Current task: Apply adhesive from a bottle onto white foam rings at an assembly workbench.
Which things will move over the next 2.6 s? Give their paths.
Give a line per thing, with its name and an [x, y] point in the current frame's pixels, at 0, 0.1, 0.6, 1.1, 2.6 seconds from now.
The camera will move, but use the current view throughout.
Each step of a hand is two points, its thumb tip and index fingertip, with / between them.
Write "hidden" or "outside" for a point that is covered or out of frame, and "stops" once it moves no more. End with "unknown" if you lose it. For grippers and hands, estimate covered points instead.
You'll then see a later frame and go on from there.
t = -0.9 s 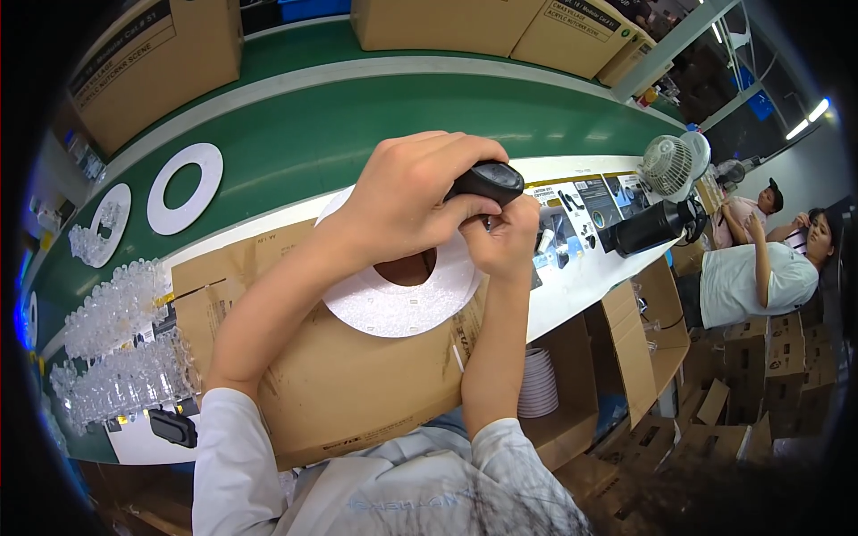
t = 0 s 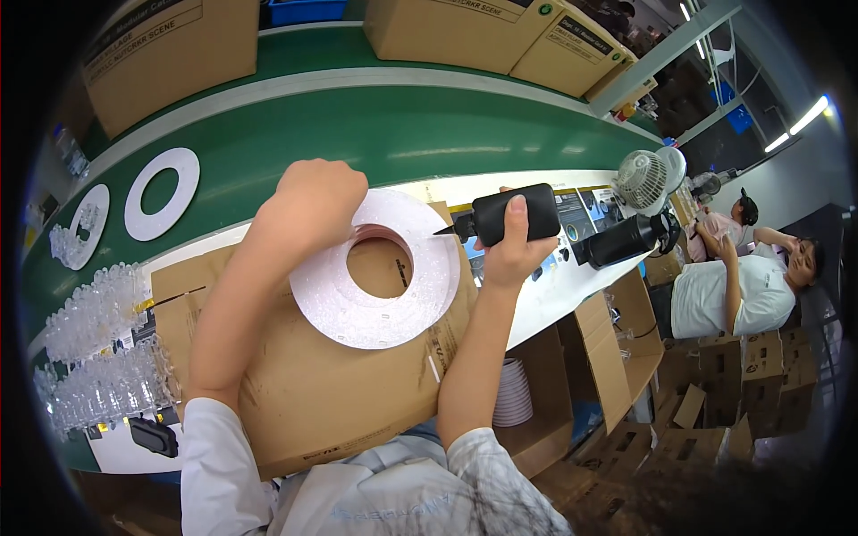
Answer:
black glue bottle: [509, 216] [508, 216] [511, 217] [513, 218] [541, 225]
white foam ring: [377, 268] [376, 268] [374, 266] [374, 267] [325, 161]
left hand: [336, 226]/[330, 211] [335, 224]/[331, 209] [337, 225]/[332, 204] [337, 223]/[332, 206] [291, 146]/[274, 130]

